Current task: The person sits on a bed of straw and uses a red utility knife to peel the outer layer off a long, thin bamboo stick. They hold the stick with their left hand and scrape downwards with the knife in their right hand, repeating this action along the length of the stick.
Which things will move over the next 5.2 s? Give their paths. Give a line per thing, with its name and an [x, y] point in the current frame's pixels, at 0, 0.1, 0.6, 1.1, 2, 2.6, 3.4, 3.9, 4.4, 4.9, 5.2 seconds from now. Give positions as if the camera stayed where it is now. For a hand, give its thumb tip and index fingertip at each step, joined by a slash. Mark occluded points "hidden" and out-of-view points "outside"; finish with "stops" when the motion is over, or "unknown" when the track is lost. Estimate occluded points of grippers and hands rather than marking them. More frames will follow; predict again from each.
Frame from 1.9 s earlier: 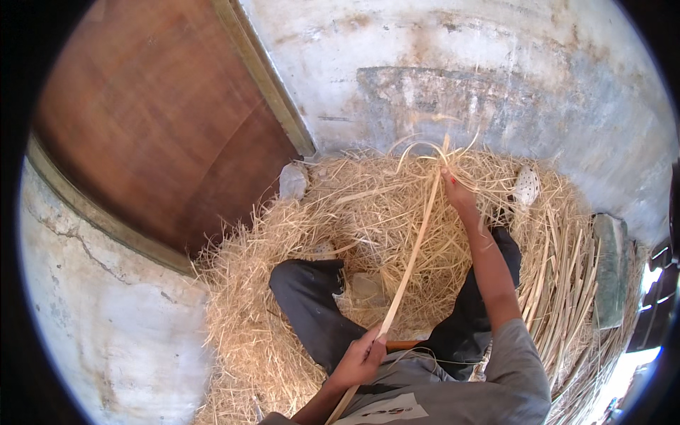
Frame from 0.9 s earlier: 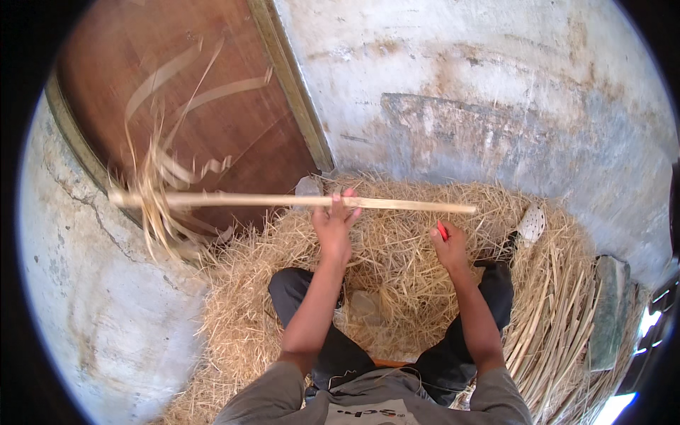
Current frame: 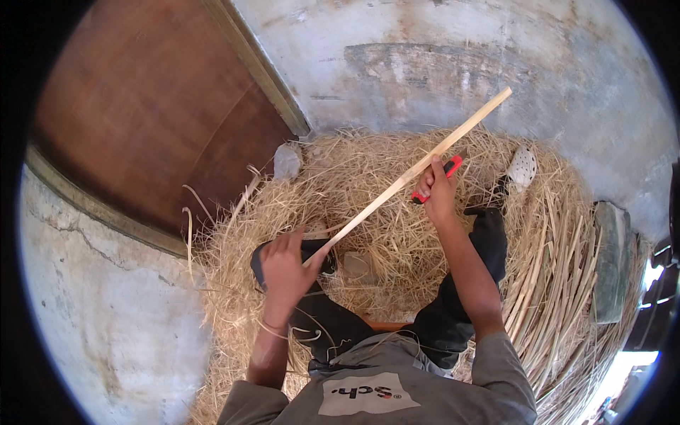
long thin bamboo stick: [385, 197] [386, 200] [385, 199] [366, 183] [367, 201] [363, 225] [366, 236] [367, 239] [383, 243] [375, 220] [312, 213]
red utility knife: [438, 180] [444, 178] [451, 164] [425, 134] [400, 196] [380, 231] [384, 232] [389, 206] [423, 166] [418, 127] [508, 85]
left hand: [324, 251]/[304, 235] [302, 276]/[281, 256] [280, 325]/[260, 304] [274, 398]/[269, 336] [359, 233]/[369, 237] [360, 260]/[365, 255] [356, 278]/[358, 268] [360, 279]/[363, 269] [367, 295]/[374, 283] [359, 307]/[364, 298] [311, 294]/[321, 286]
right hand: [435, 158]/[434, 175] [446, 154]/[443, 171] [452, 138]/[450, 155] [416, 107]/[414, 124] [385, 196]/[397, 197] [366, 242]/[391, 231] [368, 243]/[394, 232] [376, 218]/[403, 206] [411, 172]/[435, 170] [409, 136]/[430, 125] [502, 77]/[513, 100]

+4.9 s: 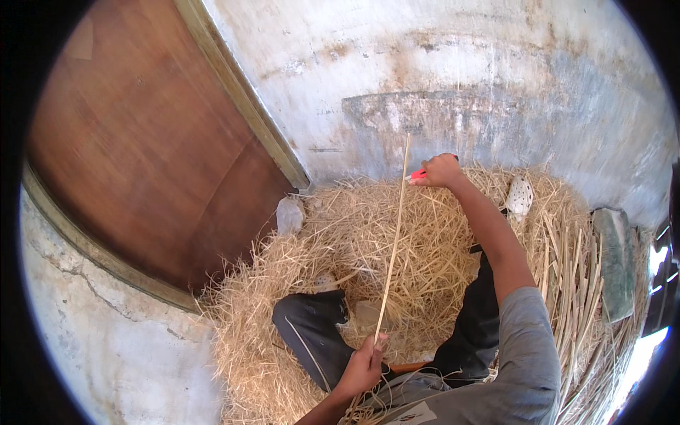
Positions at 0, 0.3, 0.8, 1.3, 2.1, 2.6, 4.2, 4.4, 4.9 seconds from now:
long thin bamboo stick: [391, 270] [330, 268] [363, 275] [390, 290] [410, 284] [356, 271] [383, 300] [387, 304] [374, 302]
red utility knife: [421, 174] [502, 121] [380, 293] [421, 205] [454, 150] [468, 192] [403, 259] [410, 237] [404, 256]
left hand: [384, 353]/[387, 344] [336, 346]/[345, 338] [359, 339]/[369, 330] [374, 366]/[380, 356] [384, 375]/[394, 378] [349, 339]/[364, 337] [383, 334]/[390, 333] [387, 339]/[394, 339] [372, 342]/[378, 341]
right hand: [414, 184]/[432, 171] [495, 116]/[506, 135] [374, 306]/[390, 286] [412, 208]/[434, 209] [456, 147]/[467, 152] [467, 185]/[474, 202] [392, 273]/[418, 253] [400, 247]/[425, 232] [393, 265]/[416, 258]

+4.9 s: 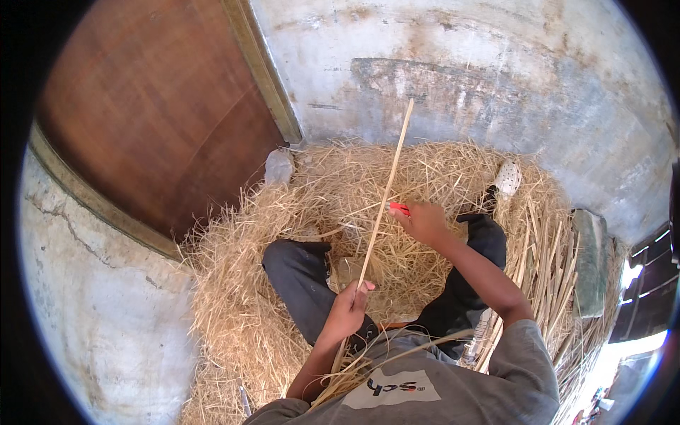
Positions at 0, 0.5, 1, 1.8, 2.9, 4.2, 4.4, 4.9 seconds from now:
long thin bamboo stick: [371, 246] [371, 247] [373, 244] [387, 260] [315, 268] [383, 269] [388, 272] [406, 273]
red utility knife: [401, 208] [498, 166] [406, 233] [425, 169] [488, 156] [425, 201] [430, 189] [462, 167]
left hand: [367, 287]/[371, 287] [359, 311]/[367, 311] [364, 296]/[372, 298] [370, 320]/[372, 317] [309, 333]/[316, 333] [364, 329]/[364, 320] [367, 333]/[366, 324] [365, 352]/[369, 344]
right hand: [390, 214]/[411, 213] [493, 157]/[497, 174] [398, 239]/[415, 234] [416, 177]/[432, 165] [481, 149]/[490, 165] [417, 191]/[421, 202] [423, 195]/[439, 193] [457, 171]/[469, 168]

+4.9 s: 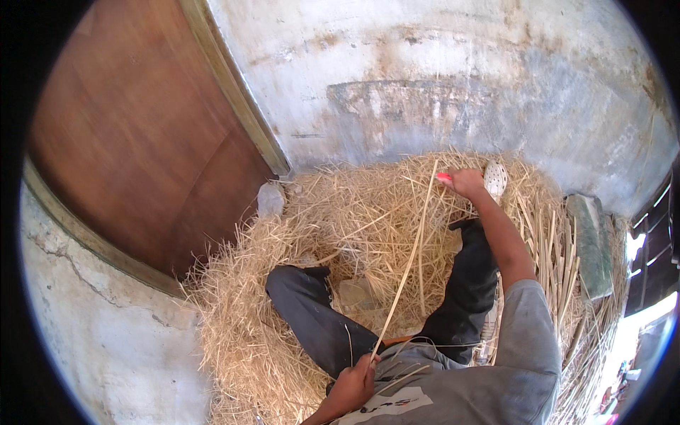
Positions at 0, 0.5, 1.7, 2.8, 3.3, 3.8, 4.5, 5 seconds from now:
long thin bamboo stick: [402, 287] [385, 275] [396, 282] [355, 255] [366, 263] [365, 270] [373, 277] [368, 278]
red utility knife: [445, 176] [448, 161] [448, 173] [385, 272] [377, 286] [381, 247] [392, 229] [400, 204]
left hand: [371, 367]/[374, 359] [354, 357]/[358, 353] [360, 363]/[362, 358] [348, 305]/[365, 302] [358, 306]/[376, 305] [363, 302]/[377, 304] [368, 314]/[381, 315] [369, 325]/[380, 326]
right hand: [441, 181]/[453, 176] [445, 164]/[456, 157] [444, 176]/[456, 173] [379, 279]/[394, 273] [372, 297]/[393, 282] [374, 259]/[391, 240] [387, 233]/[399, 246] [395, 214]/[409, 202]

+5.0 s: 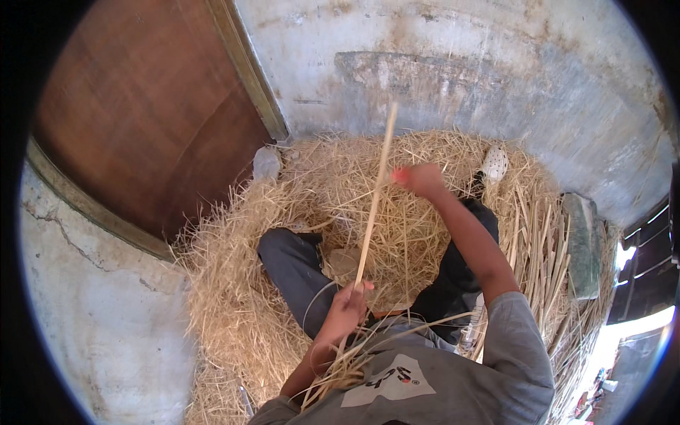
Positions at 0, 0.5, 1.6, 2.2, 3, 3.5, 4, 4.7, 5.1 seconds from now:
long thin bamboo stick: [365, 246] [363, 231] [363, 241] [370, 234] [382, 249] [374, 245] [386, 262] [374, 255] [327, 248]
red utility knife: [402, 175] [393, 210] [407, 164] [402, 194] [421, 195] [409, 240] [422, 197] [409, 166] [453, 156]
left hand: [363, 295]/[373, 297] [350, 293]/[363, 294] [347, 309]/[360, 311] [348, 311]/[362, 313] [350, 323]/[362, 324] [366, 277]/[375, 272] [373, 305]/[377, 294] [361, 303]/[366, 296] [321, 293]/[330, 289]
right hand: [396, 185]/[410, 175] [388, 210]/[401, 207] [398, 164]/[411, 170] [396, 198]/[411, 194] [406, 186]/[412, 198] [399, 248]/[416, 240] [414, 204]/[433, 201] [404, 169]/[417, 164] [447, 148]/[453, 161]

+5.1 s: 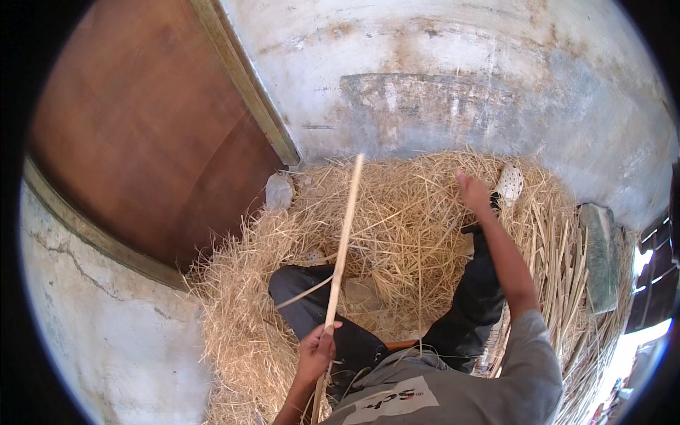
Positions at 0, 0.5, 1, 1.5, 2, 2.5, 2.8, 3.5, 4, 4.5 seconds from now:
long thin bamboo stick: [336, 287] [369, 291] [369, 298] [386, 308] [305, 318] [376, 273] [388, 272] [379, 269] stops
red utility knife: [463, 181] [398, 254] [396, 256] [427, 190] [503, 151] [451, 228] [418, 220] [402, 211] [392, 288] [388, 295]
left hand: [330, 331]/[340, 326] [358, 340]/[366, 333] [357, 350]/[365, 340] [369, 365]/[377, 357] [311, 374]/[318, 371] [364, 306]/[376, 305] [378, 294]/[391, 293] [361, 340]/[372, 331] [367, 314]/[377, 323] [362, 313]/[370, 324]
right hand: [457, 173]/[464, 185] [392, 265]/[411, 255] [390, 265]/[410, 256] [419, 198]/[437, 191] [500, 141]/[508, 158] [445, 226]/[453, 231] [402, 225]/[416, 229] [384, 212]/[397, 227] [377, 302]/[401, 287] [377, 311]/[403, 291]

